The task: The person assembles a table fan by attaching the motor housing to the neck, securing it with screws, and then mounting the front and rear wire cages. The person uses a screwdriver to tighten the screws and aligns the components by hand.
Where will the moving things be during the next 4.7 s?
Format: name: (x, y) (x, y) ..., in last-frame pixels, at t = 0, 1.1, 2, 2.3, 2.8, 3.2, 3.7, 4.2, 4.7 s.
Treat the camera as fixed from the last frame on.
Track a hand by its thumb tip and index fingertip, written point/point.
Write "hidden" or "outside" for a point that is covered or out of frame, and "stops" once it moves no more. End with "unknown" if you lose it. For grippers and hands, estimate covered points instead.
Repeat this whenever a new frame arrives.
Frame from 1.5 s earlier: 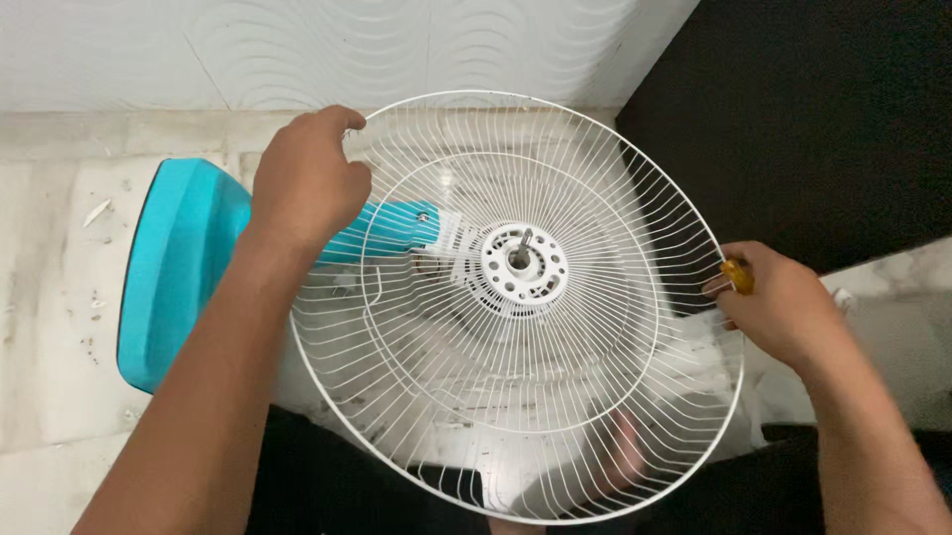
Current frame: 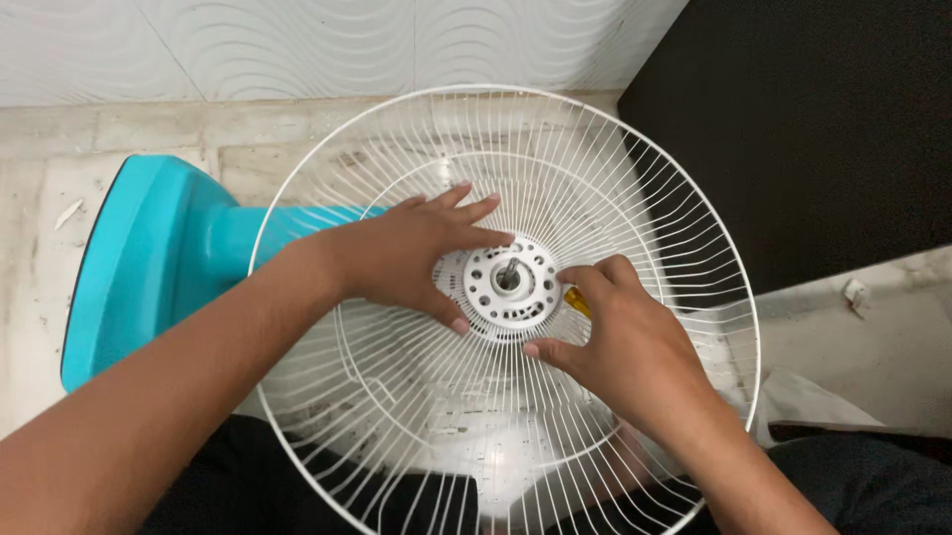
white wire rear fan cage: (509, 305) (505, 325) (503, 313) (498, 320) (514, 328) (519, 330) (519, 334) (516, 336) outside
yellow-handled screwdriver: (577, 302) (588, 310) (591, 314) (592, 304) (604, 295) (608, 294) (614, 294) (575, 276) (558, 316)
left hand: (454, 338)/(518, 238) (488, 379)/(489, 258) (457, 355)/(494, 240) (456, 366)/(489, 245) (493, 361)/(486, 252) (498, 364)/(475, 265) (497, 370)/(473, 269) (455, 396)/(435, 293) (391, 439)/(360, 331)
right hand: (520, 360)/(568, 285) (558, 366)/(549, 295) (544, 367)/(556, 298) (542, 365)/(571, 290) (568, 356)/(577, 285) (577, 336)/(570, 281) (586, 315)/(580, 280) (548, 298)/(548, 267) (510, 322)/(506, 288)

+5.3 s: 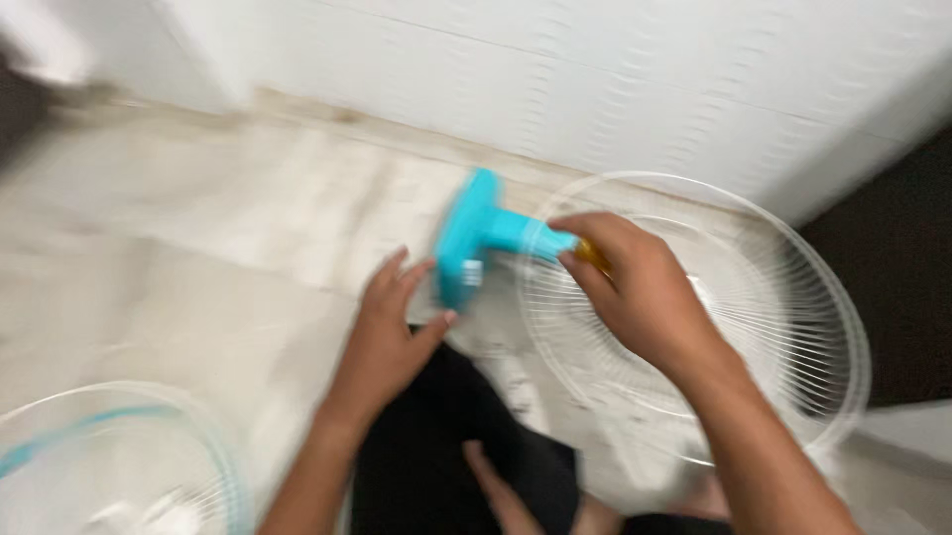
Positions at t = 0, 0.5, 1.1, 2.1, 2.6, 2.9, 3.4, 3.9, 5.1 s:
yellow-handled screwdriver: (591, 257) (219, 367) (95, 490) (197, 476) (233, 428) (274, 341) (482, 268) (468, 276) (498, 276)
white plastic ring lock nut: hidden (143, 492) (143, 492) (147, 482) (149, 477) (202, 376) (427, 260) (415, 264) (635, 226)
left hand: (452, 319)/(430, 262) outside outside (104, 525)/(89, 508) (130, 525)/(93, 505) (184, 427)/(137, 393) (422, 296)/(404, 250) (418, 293)/(403, 246) (622, 233)/(628, 200)
right hand: (559, 256)/(553, 226) (83, 467)/(70, 431) outside (139, 534)/(119, 508) (157, 496)/(161, 469) (185, 400)/(195, 379) (449, 296)/(452, 267) (443, 291)/(461, 253) (649, 222)/(647, 218)

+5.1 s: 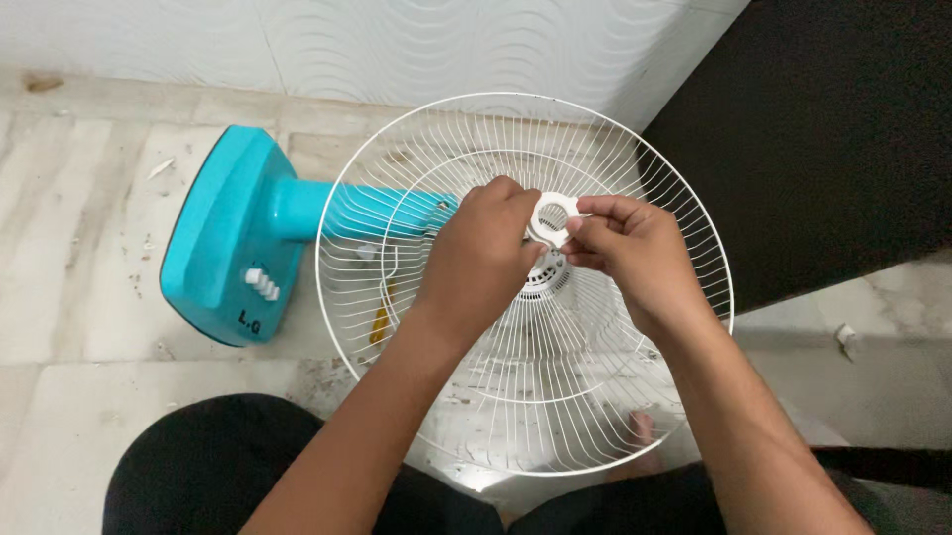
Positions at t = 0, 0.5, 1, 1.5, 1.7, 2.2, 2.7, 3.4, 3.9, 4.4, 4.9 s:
white plastic ring lock nut: (553, 218) (551, 233) (547, 244) (547, 248) (547, 251) (546, 254) (548, 257) (541, 261) (544, 264) stops
left hand: (545, 250)/(545, 202) (535, 256)/(538, 207) (531, 267)/(534, 215) (531, 262)/(538, 214) (534, 270)/(522, 231) (539, 276)/(518, 251) (514, 254)/(525, 236) (526, 258)/(527, 232) (535, 271)/(540, 234) (542, 297)/(523, 246) (539, 296)/(518, 256)
right hand: (574, 221)/(568, 212) (566, 237)/(568, 216) (545, 269)/(557, 222) (555, 265)/(561, 235) (558, 263)/(558, 232) (546, 280)/(551, 236) (543, 293)/(553, 240) (524, 296)/(548, 245) (523, 286)/(563, 261) (534, 300)/(542, 245) (541, 300)/(540, 242)

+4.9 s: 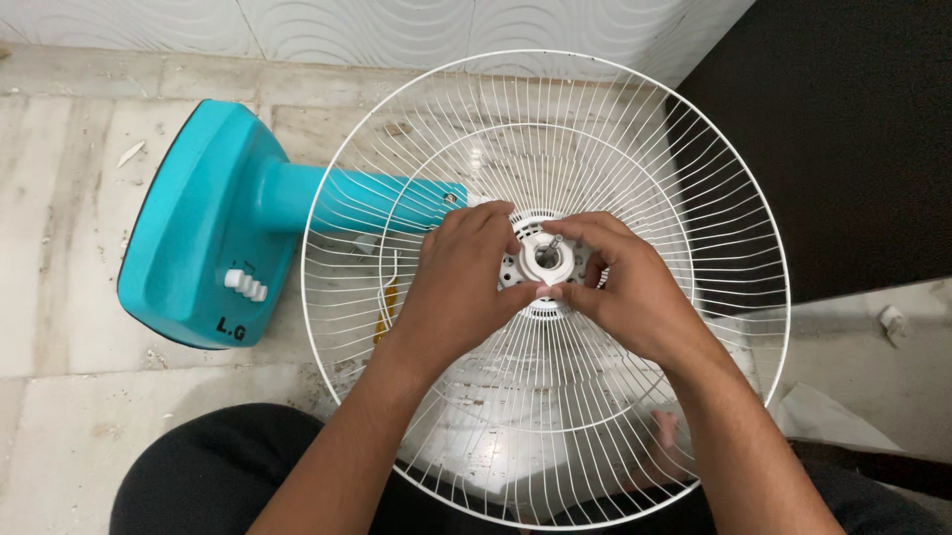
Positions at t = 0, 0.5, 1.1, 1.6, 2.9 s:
left hand: (538, 294)/(514, 251) (535, 295)/(515, 238) (503, 268)/(524, 225) (532, 288)/(522, 231) (522, 257)/(536, 229)
right hand: (540, 300)/(538, 234) (534, 304)/(546, 243) (542, 300)/(570, 263) (537, 302)/(564, 252) (545, 293)/(549, 227)

